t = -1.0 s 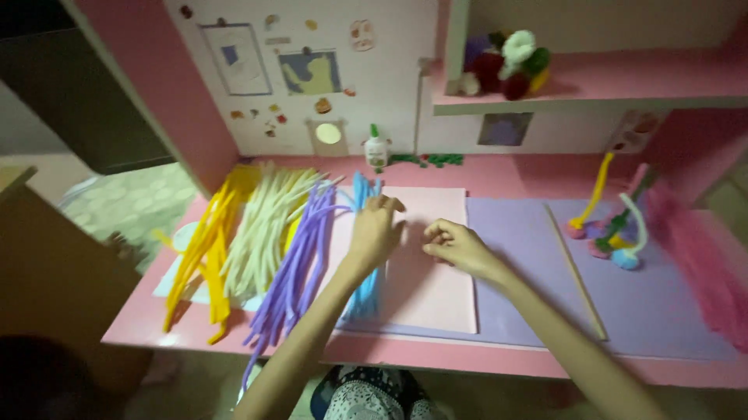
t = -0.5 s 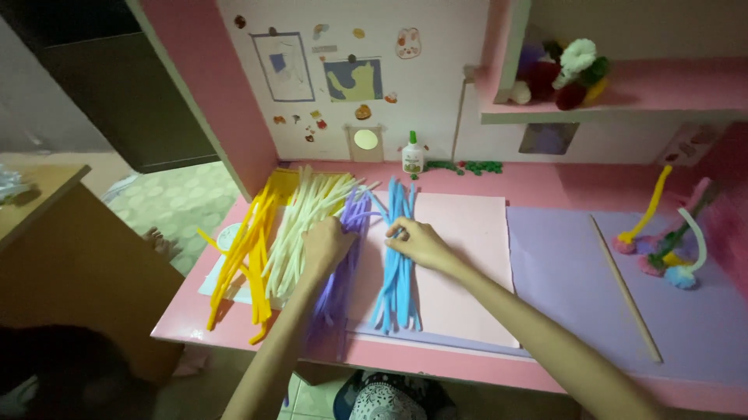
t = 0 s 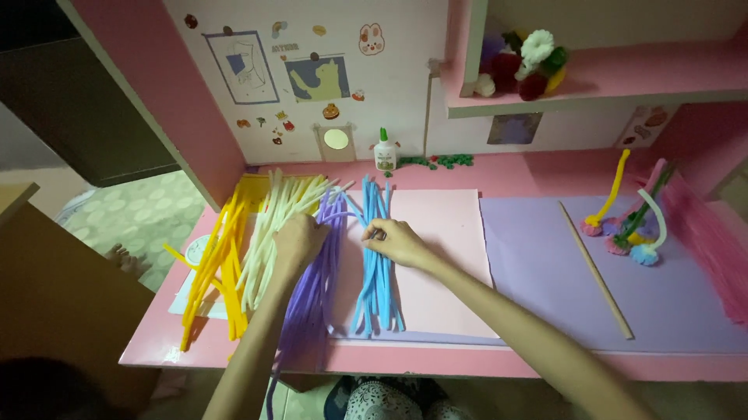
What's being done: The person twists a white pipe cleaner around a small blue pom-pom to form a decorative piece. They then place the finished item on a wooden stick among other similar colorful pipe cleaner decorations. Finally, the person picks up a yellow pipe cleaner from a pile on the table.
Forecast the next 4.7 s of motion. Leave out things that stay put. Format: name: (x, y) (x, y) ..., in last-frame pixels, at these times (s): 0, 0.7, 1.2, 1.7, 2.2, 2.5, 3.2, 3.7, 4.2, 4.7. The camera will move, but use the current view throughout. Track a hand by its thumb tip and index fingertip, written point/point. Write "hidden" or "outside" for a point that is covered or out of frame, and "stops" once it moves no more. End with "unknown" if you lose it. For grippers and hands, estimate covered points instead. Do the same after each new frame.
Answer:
bunch of purple pipe cleaners: (316, 280) (318, 282) (319, 265) (316, 271) (317, 274) (314, 290) stops
bunch of white pipe cleaners: (271, 233) (271, 233) (271, 233) (271, 233) (271, 233) (271, 233) (274, 239) (278, 248) (276, 238) (279, 240)
left hand: (323, 230)/(316, 233) (327, 215)/(323, 222) (338, 253)/(343, 255) (321, 314)/(325, 321) (300, 315)/(281, 351) (237, 284)/(231, 289) (250, 258)/(247, 276) (260, 246)/(255, 275) (279, 277)/(266, 308) (273, 272)/(261, 291)
right hand: (369, 244)/(366, 239) (349, 193)/(342, 209) (341, 188)/(341, 190) (355, 180)/(353, 183) (322, 198)/(336, 180) (307, 199)/(309, 192) (268, 240)/(276, 239) (245, 227)/(259, 240) (293, 206)/(287, 217) (282, 228)/(284, 233)

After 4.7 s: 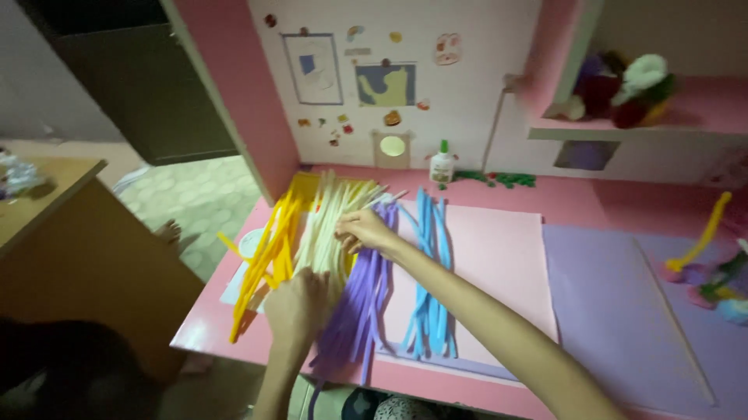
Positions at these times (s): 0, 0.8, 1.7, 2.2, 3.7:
pair of yellow pipe cleaners: (255, 266) (254, 269) (267, 252) (262, 204) (344, 190)
left hand: (327, 273)/(313, 290) (237, 246)/(237, 267) (275, 244)/(269, 252) (257, 188)/(272, 204) (347, 186)/(357, 186)
right hand: (335, 228)/(336, 233) (343, 223)/(342, 217) (342, 229)/(337, 228) (342, 230)/(336, 228) (409, 160)/(377, 177)

